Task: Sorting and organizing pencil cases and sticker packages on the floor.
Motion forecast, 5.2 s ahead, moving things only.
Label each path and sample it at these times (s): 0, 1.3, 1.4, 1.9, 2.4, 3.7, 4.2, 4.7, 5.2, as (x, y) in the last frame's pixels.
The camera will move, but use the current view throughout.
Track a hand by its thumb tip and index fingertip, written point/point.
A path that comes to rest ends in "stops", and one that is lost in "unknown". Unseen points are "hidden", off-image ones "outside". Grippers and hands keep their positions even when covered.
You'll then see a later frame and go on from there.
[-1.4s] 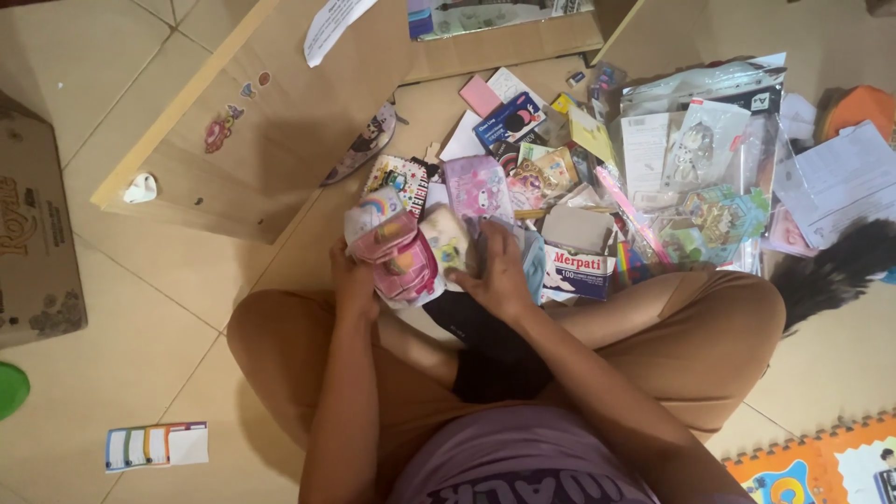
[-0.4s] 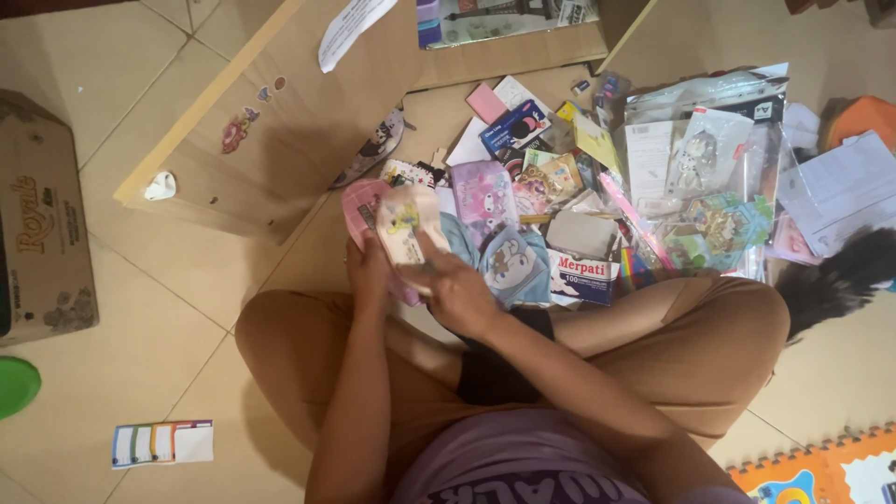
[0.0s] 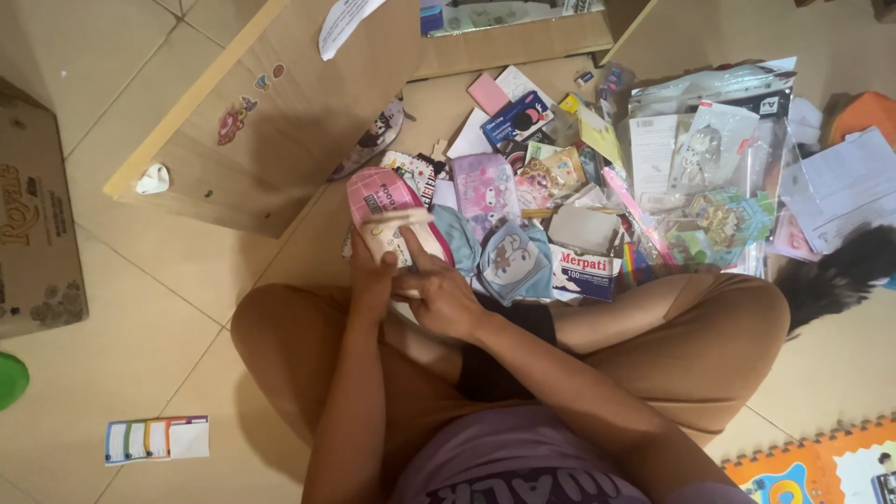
cream pencil case: (403, 241) (422, 305) (432, 312) (420, 303) (367, 217) hidden hidden hidden hidden
plain light blue pencil case: (455, 238) (442, 236) (444, 237) (415, 236) (415, 234) hidden hidden hidden hidden
blue Cinnamoroll pencil case: (514, 260) (514, 260) (514, 260) (501, 264) (502, 265) (421, 235) (420, 237) (403, 267) hidden
blue Hello Kitty pencil case: hidden hidden hidden hidden hidden (521, 267) (540, 217) (426, 222) (407, 239)
left hand: (393, 248)/(372, 217) (409, 232)/(409, 217) (402, 233)/(400, 212) (396, 232)/(382, 210) (394, 231)/(383, 214) (400, 222)/(390, 208) (395, 223)/(386, 206) (376, 223)/(407, 211) (382, 223)/(378, 213)
right hand: (421, 296)/(387, 288) (448, 172)/(440, 165) (443, 166)/(440, 157) (518, 241)/(505, 221) (519, 283)/(504, 253) (524, 296)/(523, 250) (532, 241)/(544, 226) (455, 290)/(449, 284) (509, 218)/(525, 189)

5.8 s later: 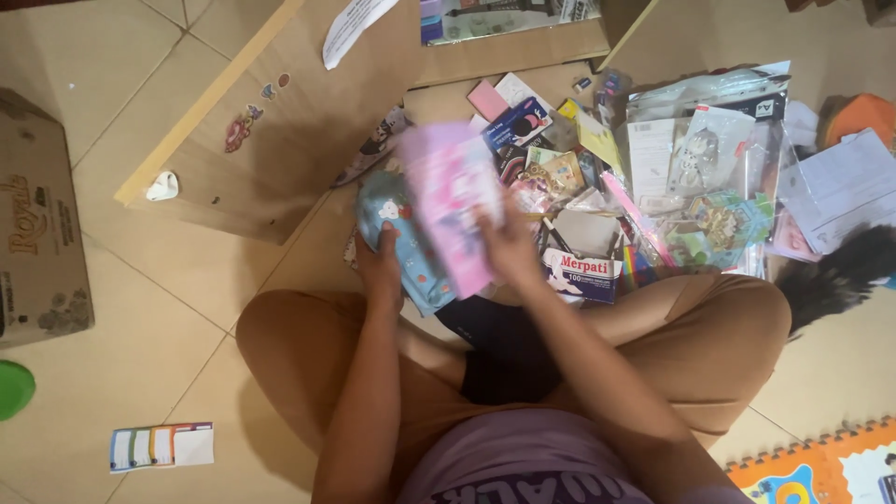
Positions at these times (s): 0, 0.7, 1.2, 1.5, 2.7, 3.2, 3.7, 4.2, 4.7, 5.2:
pink burger pencil case: hidden hidden hidden (458, 283) (451, 250) hidden hidden hidden hidden hidden
white unicorn pencil case: hidden hidden hidden (473, 261) (450, 236) (487, 251) (512, 228) (469, 217) hidden hidden
blue Hello Kitty pencil case: (399, 241) (429, 189) (485, 254) (466, 304) (486, 263) hidden hidden hidden hidden hidden
pink-purple Kuromi pencil case: (455, 203) (446, 266) (492, 277) (502, 307) (508, 253) hidden hidden hidden hidden hidden
cartoon bus pencil case: (414, 207) (414, 207) (414, 207) (414, 207) (414, 207) (414, 207) (410, 207) (425, 208) (458, 240) (454, 256)
left hand: (388, 225)/(378, 220) (430, 248)/(415, 223) (436, 265)/(445, 241) (427, 258)/(456, 262) (453, 265)/(438, 235) (468, 277)/(477, 258) (435, 249)/(402, 192) (420, 216)/(399, 189) (423, 238)/(398, 213) (457, 264)/(433, 232)
right hand: (481, 209)/(506, 178) (453, 272)/(452, 226) (506, 248)/(497, 232) (488, 279)/(483, 269) (531, 230)/(501, 224) (493, 260)/(492, 240) (532, 221)/(529, 220) (481, 200)/(503, 190) (477, 228)/(488, 193) (469, 232)/(469, 211)

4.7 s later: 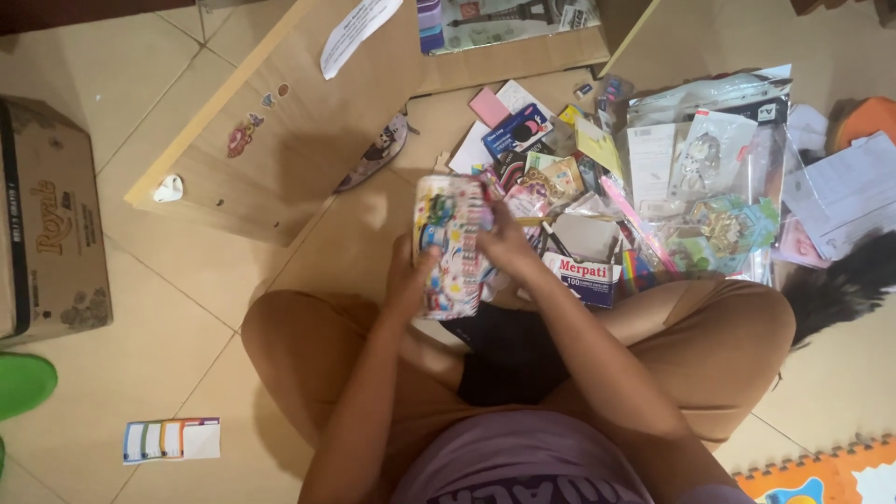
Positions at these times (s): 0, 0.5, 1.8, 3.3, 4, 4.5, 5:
cartoon bus pencil case: (449, 246) (446, 261) (425, 238) (416, 245) (426, 257) (436, 260) (430, 246)
left hand: (423, 245)/(400, 221) (457, 270)/(433, 239) (383, 238)/(423, 223) (430, 288)/(434, 240) (420, 279)/(438, 242) (430, 275)/(437, 249) (390, 239)/(420, 226)
right hand: (476, 234)/(488, 201) (469, 239)/(469, 218) (471, 279)/(477, 267) (443, 273)/(453, 225) (464, 228)/(457, 232) (465, 233)/(461, 234) (482, 228)/(463, 224)

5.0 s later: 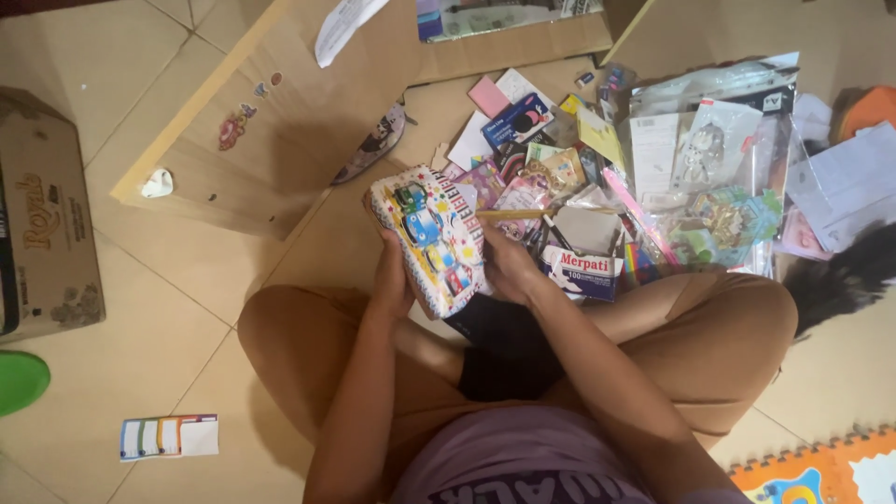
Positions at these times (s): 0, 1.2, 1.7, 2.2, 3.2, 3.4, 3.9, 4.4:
pink burger pencil case: hidden (396, 257) (394, 245) (416, 230) (393, 276) (385, 290) hidden hidden
white unicorn pencil case: hidden (372, 238) (354, 250) stops
blue Hello Kitty pencil case: hidden hidden hidden hidden (442, 269) (434, 276) (399, 276) (386, 282)
pink-purple Kuromi pencil case: hidden hidden hidden hidden (428, 225) (433, 230) (448, 235) (433, 238)
cartoon bus pencil case: (428, 241) (196, 322) (146, 329) (158, 312) stops
left hand: (388, 233)/(418, 220) (133, 349)/(154, 312) (208, 304)/(188, 300) (288, 284)/(282, 274) (358, 274)/(420, 216) (354, 259)/(424, 216) (362, 260)/(423, 225) (358, 292)/(409, 264)
right hand: (481, 222)/(462, 218) (418, 247)/(425, 233) (410, 233)/(426, 219) (434, 217)/(452, 200) (471, 248)/(463, 212) (465, 253)/(459, 213) (482, 226)/(487, 196) (432, 305)/(430, 278)

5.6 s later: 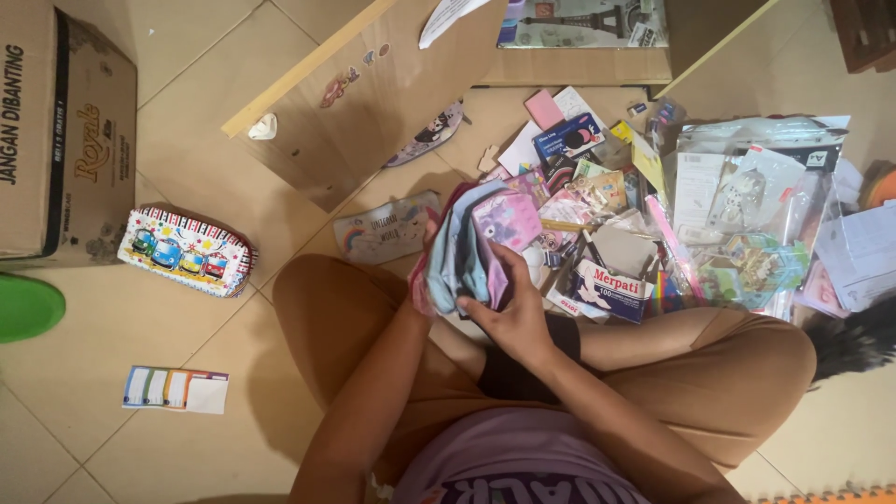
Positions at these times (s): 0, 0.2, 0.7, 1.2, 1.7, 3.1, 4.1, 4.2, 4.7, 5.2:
pink burger pencil case: (420, 280) (419, 279) (493, 268) (497, 261) (523, 268) (523, 278) (522, 276) (530, 274) (604, 244) (675, 243)
white unicorn pencil case: (385, 228) (385, 228) (385, 228) (385, 228) (385, 228) (385, 228) (385, 228) (385, 228) (388, 220) (609, 226)
blue Cinnamoroll pencil case: (445, 259) (452, 254) hidden hidden hidden (473, 246) hidden hidden hidden hidden
blue Hello Kitty pencil case: (470, 255) (489, 251) hidden hidden hidden hidden hidden hidden hidden hidden
left hand: (428, 214)/(474, 203) (445, 230)/(486, 215) (474, 234)/(484, 216) (496, 255)/(480, 222) (479, 249)/(482, 227) (485, 246)/(483, 230) (503, 261)/(490, 235) (497, 254)/(485, 230) (425, 219)/(417, 196) (601, 197)/(595, 192)
right hand: (465, 297)/(495, 246) (486, 281)/(510, 240) (505, 291)/(516, 254) (515, 281)/(523, 252) (531, 256)/(523, 243) (524, 267)/(532, 248) (533, 269)/(521, 253) (537, 269)/(531, 249) (605, 256)/(606, 241) (687, 237)/(687, 225)

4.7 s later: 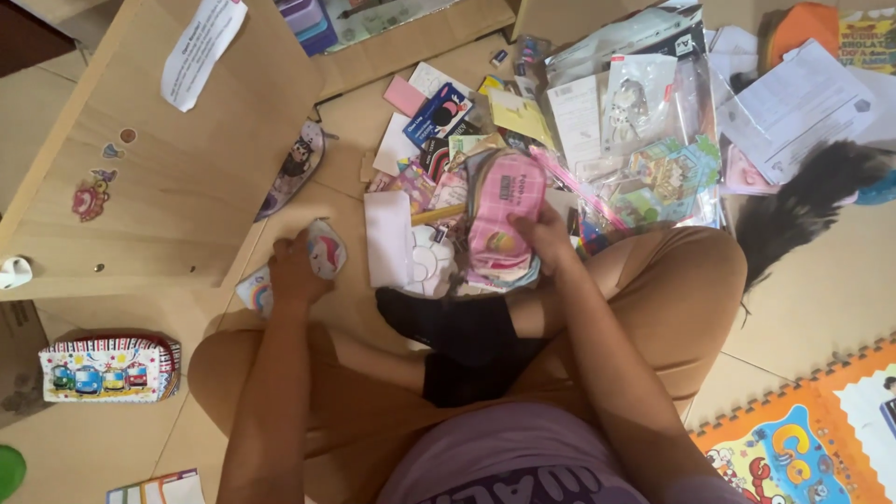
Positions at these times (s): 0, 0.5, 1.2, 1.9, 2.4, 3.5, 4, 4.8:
pink burger pencil case: (505, 210) (574, 178) (708, 127) (694, 122) (558, 136) hidden (301, 186) (301, 186)
white unicorn pencil case: (294, 269) (476, 204) (628, 152) (610, 159) (493, 166) (297, 195) stops
yellow and orange pencil case: (801, 31) (801, 31) (801, 31) outside (669, 45) (388, 266) (383, 285) (348, 239)
left hand: (329, 254)/(311, 236) (451, 182)/(445, 178) (614, 161)/(604, 153) (593, 164)/(576, 164) (471, 170)/(465, 162) (363, 212)/(367, 198) (353, 218)/(374, 211) (322, 237)/(365, 224)
right hand: (512, 221)/(510, 203) (556, 185)/(557, 170) (795, 30)/(800, 25) (868, 9)/(862, 24) (729, 17)/(723, 21) (373, 186)/(369, 179) (372, 198)/(366, 198) (377, 309)/(361, 309)

